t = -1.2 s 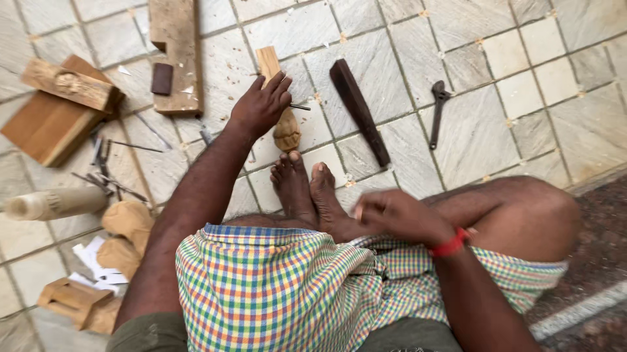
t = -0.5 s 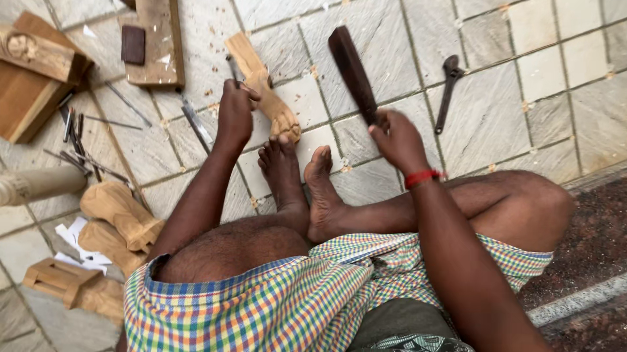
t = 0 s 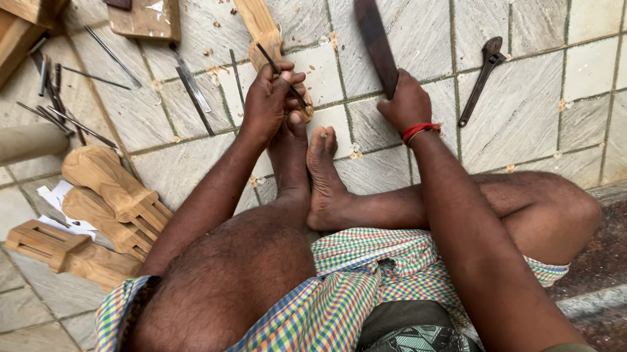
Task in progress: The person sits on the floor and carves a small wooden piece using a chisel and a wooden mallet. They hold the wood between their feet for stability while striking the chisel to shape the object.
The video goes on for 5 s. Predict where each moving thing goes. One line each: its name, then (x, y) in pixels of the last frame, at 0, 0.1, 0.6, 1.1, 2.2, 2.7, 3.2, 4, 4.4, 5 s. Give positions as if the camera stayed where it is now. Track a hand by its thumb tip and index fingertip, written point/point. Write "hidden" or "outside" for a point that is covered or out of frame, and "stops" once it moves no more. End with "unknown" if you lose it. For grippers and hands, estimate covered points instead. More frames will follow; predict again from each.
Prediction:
carved wooden paw-shaped leg: (268, 51) (268, 51) (268, 51) (268, 51) (287, 62) (444, 25) (362, 43) (296, 70) (295, 58) (290, 65)
thin metal chisel: (280, 74) (289, 73) (276, 58) (237, 92) hidden hidden (274, 85) (202, 138) (174, 137) (246, 70)
long dark wooden mallet: (378, 54) (392, 64) (399, 81) (413, 88) (421, 110) stops
notched flat wooden block: (145, 14) (145, 14) (145, 14) (145, 14) outside outside (310, 90) (328, 118) stops
small dark brown sharpening stone: (119, 3) (119, 3) (119, 3) (119, 3) (72, 9) (112, 30) stops
left hand: (289, 72)/(292, 63) (299, 79)/(299, 65) (268, 72)/(261, 71) (248, 99)/(240, 116) (163, 1)/outside (220, 39)/(176, 2) (260, 108)/(266, 78) (234, 148)/(228, 149) (183, 142)/(197, 148) (254, 81)/(259, 71)
right hand: (384, 101)/(401, 72) (385, 93)/(391, 77) (388, 110)/(418, 89) (393, 102)/(434, 91) (307, 108)/(337, 97) (430, 72)/(416, 77) (361, 83)/(367, 100) (314, 98)/(322, 93) (350, 98)/(350, 86) (315, 132)/(312, 88)

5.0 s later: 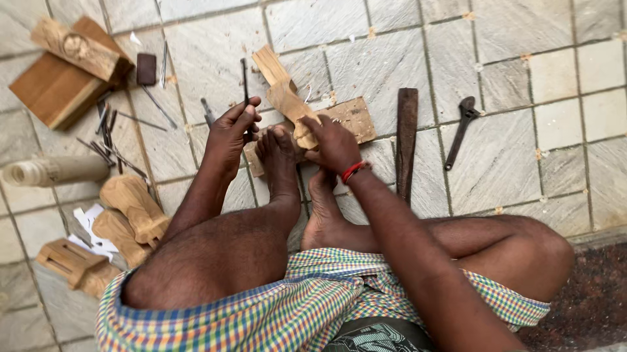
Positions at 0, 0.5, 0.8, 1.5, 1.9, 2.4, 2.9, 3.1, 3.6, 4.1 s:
carved wooden paw-shaped leg: (286, 98) (289, 91) (295, 98) (300, 99) (298, 90) (310, 86) (289, 83) (296, 86) (284, 81) (281, 92)
thin metal chisel: (246, 98) (234, 106) (228, 117) (265, 103) (296, 111) (323, 118) (267, 68) (291, 93) (298, 94) (286, 102)
left hand: (251, 106)/(257, 100) (234, 115)/(246, 109) (238, 127)/(243, 119) (276, 108)/(278, 103) (288, 117)/(315, 103) (297, 109)/(321, 105) (273, 73)/(280, 64) (297, 95)/(282, 86) (308, 110)/(261, 68) (299, 116)/(255, 80)
right hand: (305, 154)/(303, 116) (308, 153)/(306, 114) (315, 162)/(308, 120) (394, 152)/(421, 112) (395, 152)/(423, 111) (396, 154)/(426, 114) (396, 156)/(424, 114) (395, 154)/(424, 114) stops

